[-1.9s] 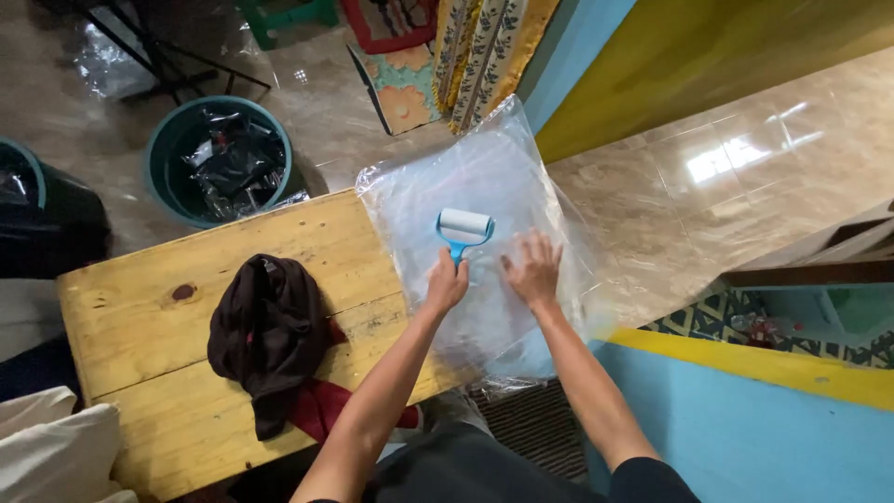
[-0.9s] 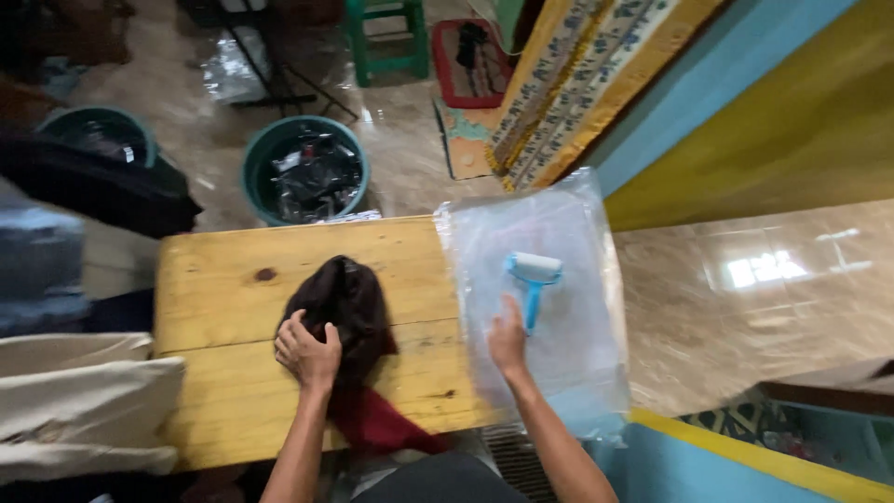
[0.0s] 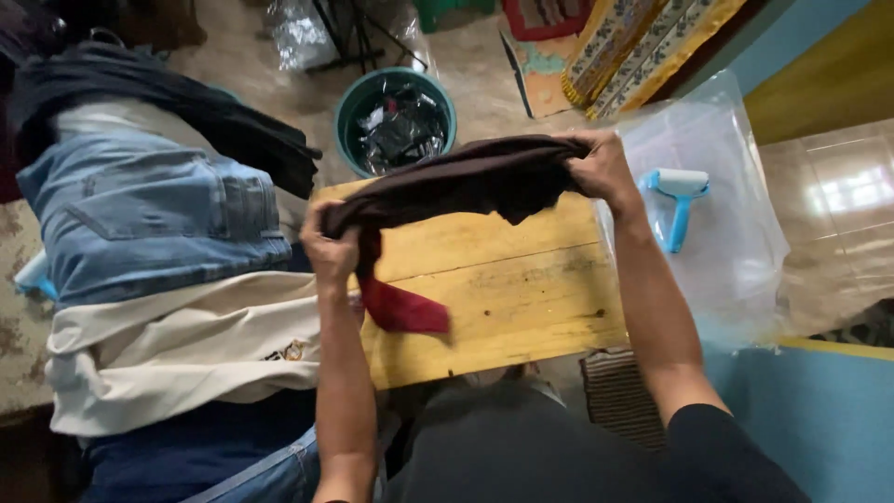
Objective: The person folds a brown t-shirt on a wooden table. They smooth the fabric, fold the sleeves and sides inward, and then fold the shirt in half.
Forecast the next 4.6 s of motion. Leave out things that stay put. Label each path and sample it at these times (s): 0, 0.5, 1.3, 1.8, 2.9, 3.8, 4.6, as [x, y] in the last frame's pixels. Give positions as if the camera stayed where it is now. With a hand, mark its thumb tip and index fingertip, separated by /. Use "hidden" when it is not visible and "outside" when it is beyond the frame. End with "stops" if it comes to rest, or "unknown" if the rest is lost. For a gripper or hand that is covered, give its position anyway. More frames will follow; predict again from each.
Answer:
brown t-shirt with red sleeves: [454, 184] [514, 232] [536, 311] [525, 302] [490, 232] [460, 226] [455, 202]
left hand: [358, 220]/[342, 203] [460, 323]/[463, 275] [459, 263]/[477, 274] [480, 284]/[505, 262] [456, 214]/[388, 141] [436, 159]/[418, 162] [411, 309]/[411, 295]
right hand: [561, 162]/[541, 139] [557, 123]/[530, 115] [577, 281]/[573, 289] [581, 275]/[574, 215] [532, 131]/[510, 126] [492, 210]/[484, 191] [393, 74]/[390, 69]

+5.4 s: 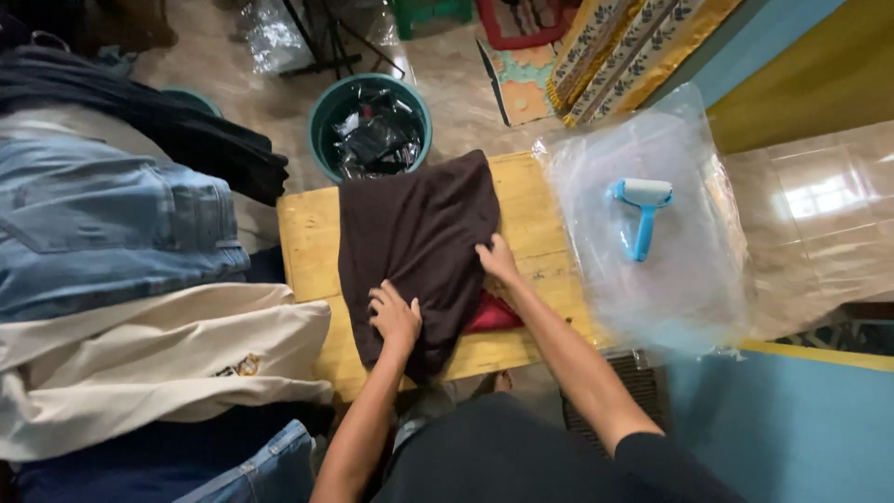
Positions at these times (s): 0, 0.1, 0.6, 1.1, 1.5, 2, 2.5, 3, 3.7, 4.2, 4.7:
brown t-shirt with red sleeves: [416, 251] [411, 258] [429, 254] [423, 255] [421, 190] [397, 67] [430, 243] [447, 315] [450, 296] [435, 291] [416, 226]
left hand: [416, 302]/[384, 286] [421, 314]/[380, 305] [404, 270]/[386, 256] [393, 292]/[374, 294] [292, 127]/[308, 139] [263, 121]/[243, 101] [339, 312]/[334, 310] [388, 392]/[362, 396] [378, 254]/[349, 229] [371, 242]/[342, 228] [323, 182]/[286, 170]
right hand: [473, 248]/[482, 242] [468, 240]/[474, 231] [462, 228]/[472, 237] [480, 287]/[485, 279] [509, 106]/[522, 105] [523, 52]/[508, 47] [521, 252]/[526, 264] [537, 371]/[560, 374] [510, 234]/[509, 226] [516, 218]/[517, 214] [493, 124]/[513, 111]

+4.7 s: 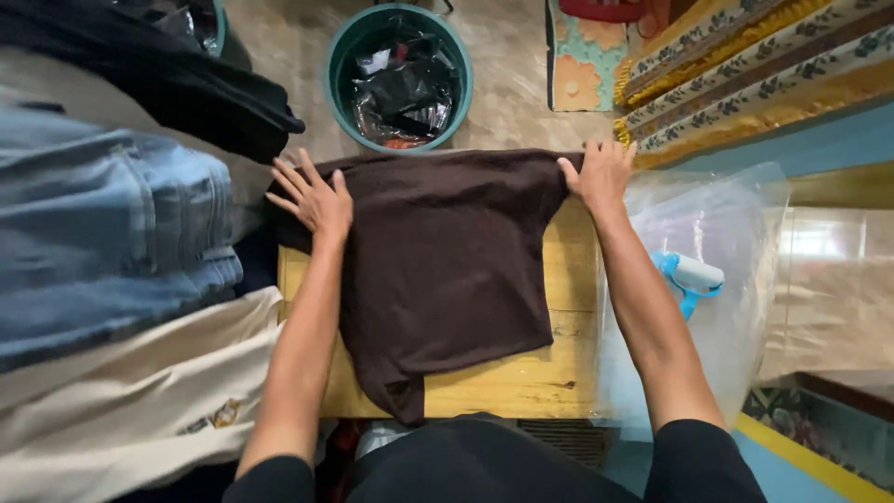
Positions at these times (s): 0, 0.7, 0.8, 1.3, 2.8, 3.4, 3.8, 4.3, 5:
brown t-shirt with red sleeves: [440, 258] [438, 252] [434, 255] [455, 252] [452, 275] [451, 319] [458, 318] [446, 311] [453, 291]
left hand: [342, 177]/[300, 155] [404, 231]/[378, 202] [384, 269]/[350, 249] [325, 241]/[329, 247] [348, 306]/[342, 299] [349, 420]/[342, 420] [377, 385]/[367, 374] [375, 247]/[348, 222] [424, 229]/[410, 187]
right hand: [557, 161]/[585, 154] [518, 274]/[551, 260] [518, 282]/[548, 270] [563, 269]/[567, 273] [570, 306]/[576, 314] [565, 413]/[560, 417] [559, 376]/[565, 375] [520, 253]/[544, 229] [526, 234]/[563, 213]

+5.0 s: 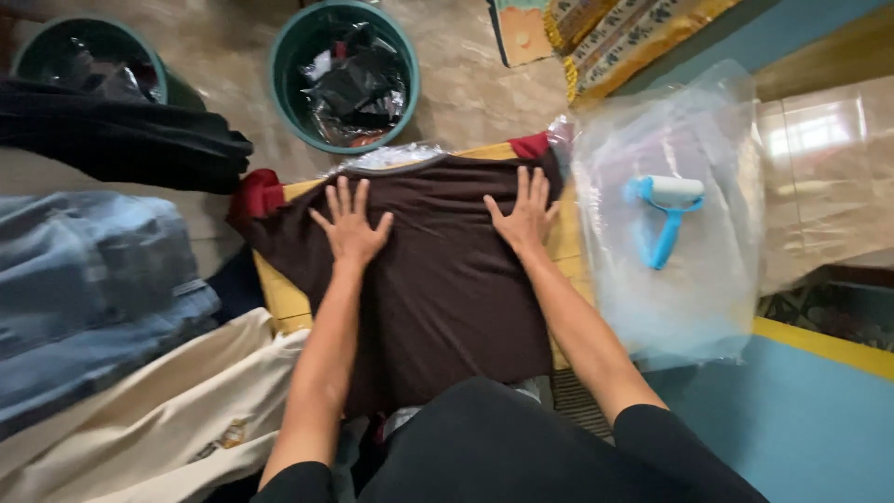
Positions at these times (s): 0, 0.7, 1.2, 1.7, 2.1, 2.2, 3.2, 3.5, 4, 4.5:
blue lint roller: [672, 205] [672, 205] [667, 207] [461, 208] [457, 223] [462, 207] [667, 200] [654, 213] [664, 208] [671, 205]
left hand: [391, 220]/[366, 182] [496, 258]/[478, 224] [524, 275]/[507, 239] [476, 242]/[476, 236] [459, 245]/[464, 247] [463, 224]/[464, 226] [493, 267]/[484, 238] [420, 291]/[406, 269] [417, 294]/[409, 276] [429, 295]/[420, 279]
right hand: [491, 199]/[523, 169] [608, 202]/[611, 194] [658, 239]/[675, 241] [485, 284]/[483, 257] [499, 235]/[526, 189] [498, 235]/[527, 191] [664, 234]/[673, 228] [652, 240]/[665, 233] [664, 232]/[675, 226] [671, 232]/[684, 228]

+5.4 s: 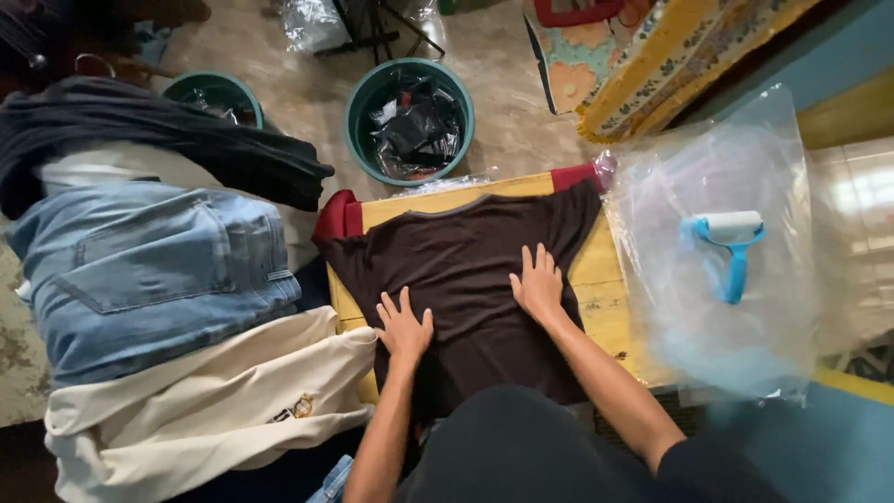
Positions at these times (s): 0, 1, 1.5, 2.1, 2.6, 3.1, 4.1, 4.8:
left hand: [429, 309]/[405, 290] [430, 252]/[406, 226] [527, 247]/[527, 258] [495, 258]/[488, 248] [488, 290]/[467, 277] [511, 187]/[504, 188] [528, 290]/[510, 262] [466, 279]/[444, 259]
right hand: [512, 276]/[526, 248] [552, 225]/[566, 225] [529, 281]/[528, 263] [564, 281]/[565, 257] [515, 300]/[515, 286] [552, 321]/[563, 308] [568, 335]/[573, 332] [548, 204]/[559, 204]

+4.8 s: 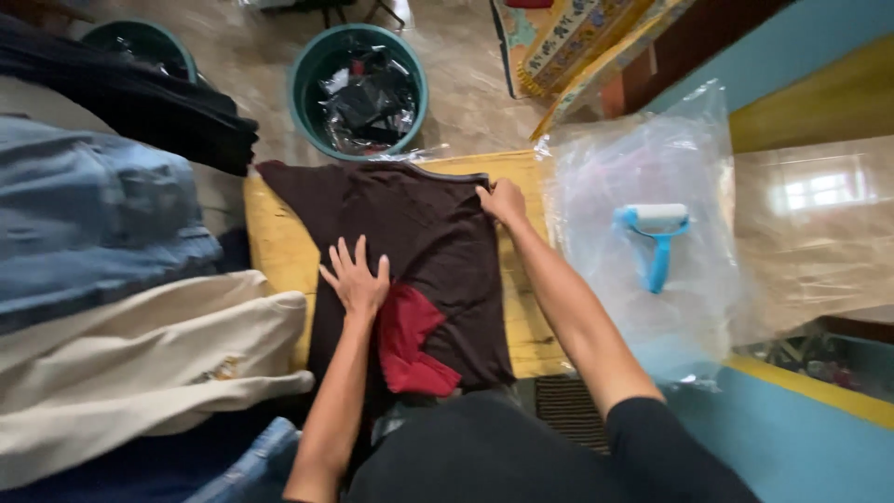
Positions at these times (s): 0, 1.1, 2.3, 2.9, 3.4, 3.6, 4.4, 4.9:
brown t-shirt with red sleeves: [405, 272] [416, 269] [399, 277] [402, 318] [397, 287] [399, 270] [429, 273] [443, 263]
left hand: [387, 262]/[365, 239] [391, 264]/[395, 257] [472, 370]/[473, 363] [485, 385]/[458, 356] [453, 395]/[439, 373] [445, 334]/[442, 323] [479, 154]/[474, 152] [488, 130]/[486, 123]
right hand: [480, 188]/[493, 188] [489, 245]/[514, 227] [506, 376]/[503, 366] [471, 428]/[483, 411] [475, 392]/[483, 380] [463, 389]/[470, 386] [500, 380]/[511, 397] [525, 368]/[538, 381]

